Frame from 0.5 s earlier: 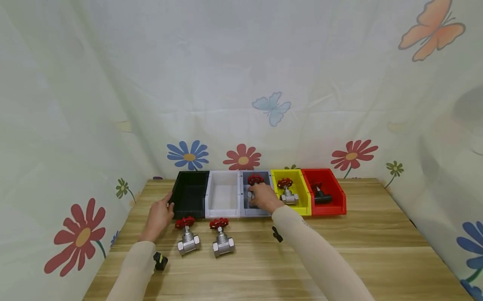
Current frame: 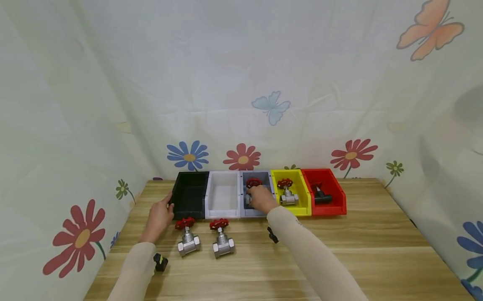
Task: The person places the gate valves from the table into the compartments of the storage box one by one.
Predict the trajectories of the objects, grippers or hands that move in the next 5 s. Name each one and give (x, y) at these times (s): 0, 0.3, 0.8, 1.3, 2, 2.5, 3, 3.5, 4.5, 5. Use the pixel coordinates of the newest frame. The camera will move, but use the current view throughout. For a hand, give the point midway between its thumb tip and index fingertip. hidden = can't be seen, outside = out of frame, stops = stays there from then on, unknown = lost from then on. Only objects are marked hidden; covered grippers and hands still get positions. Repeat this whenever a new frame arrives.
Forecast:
right hand: (243, 198) (243, 198) (245, 197) (245, 195) (245, 189) (249, 186) (257, 184) (267, 183) (294, 181) (310, 181)

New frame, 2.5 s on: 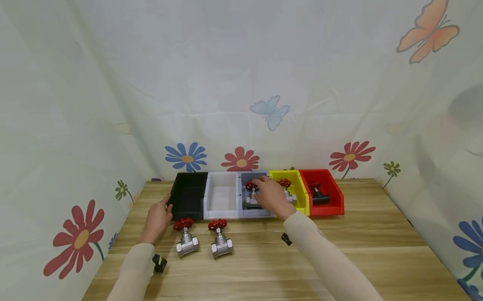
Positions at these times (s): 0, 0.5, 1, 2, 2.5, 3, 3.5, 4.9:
right hand: (247, 187) (256, 185) (266, 184) (292, 182) (308, 183) (321, 185) (327, 188) (331, 192)

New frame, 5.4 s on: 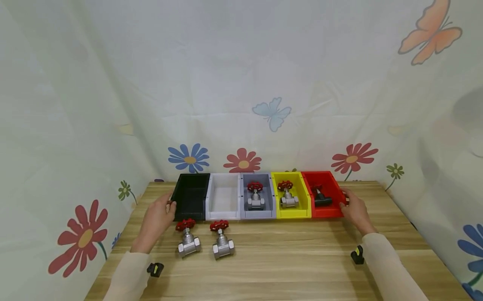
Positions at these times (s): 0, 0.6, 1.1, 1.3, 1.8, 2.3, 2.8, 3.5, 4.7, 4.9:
left hand: (172, 195) (185, 199) (197, 208) (202, 212) (215, 224) (222, 236) (224, 242) stops

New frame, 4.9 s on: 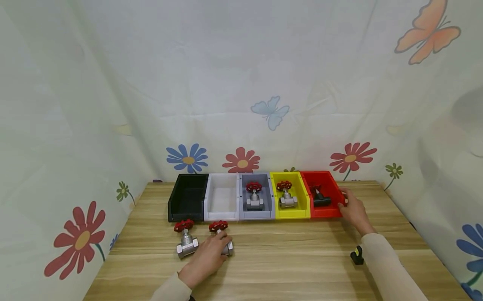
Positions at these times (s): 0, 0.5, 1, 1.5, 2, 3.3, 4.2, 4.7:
silver gate valve with red handwheel: (221, 240) (222, 241) (223, 237) (220, 228) (220, 217) (217, 192) (221, 191) (223, 192)
left hand: (225, 245) (225, 246) (225, 242) (222, 235) (220, 225) (218, 200) (221, 197) (224, 197)

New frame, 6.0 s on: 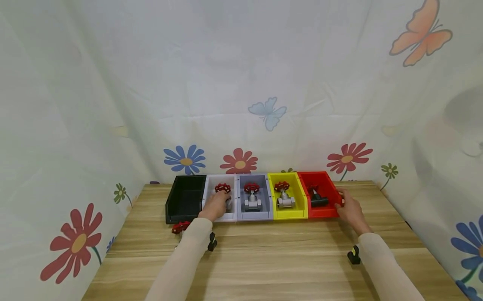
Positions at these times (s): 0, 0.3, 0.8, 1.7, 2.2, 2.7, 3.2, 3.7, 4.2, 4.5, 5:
left hand: (224, 200) (224, 200) (225, 197) (224, 200) (215, 205) (204, 212) (195, 229) (194, 237) (191, 242) stops

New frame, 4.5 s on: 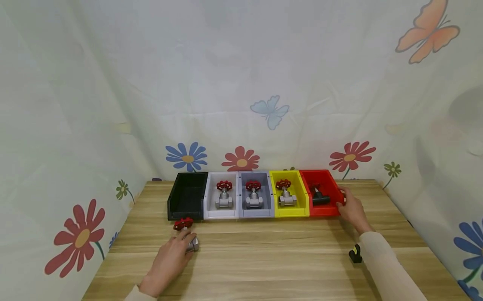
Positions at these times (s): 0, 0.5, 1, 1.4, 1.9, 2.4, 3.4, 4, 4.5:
silver gate valve with red handwheel: (186, 237) (186, 237) (186, 237) (186, 236) (183, 238) (181, 235) (179, 213) (183, 202) (184, 194)
left hand: (191, 240) (194, 241) (193, 241) (193, 241) (190, 243) (187, 239) (184, 220) (186, 209) (187, 201)

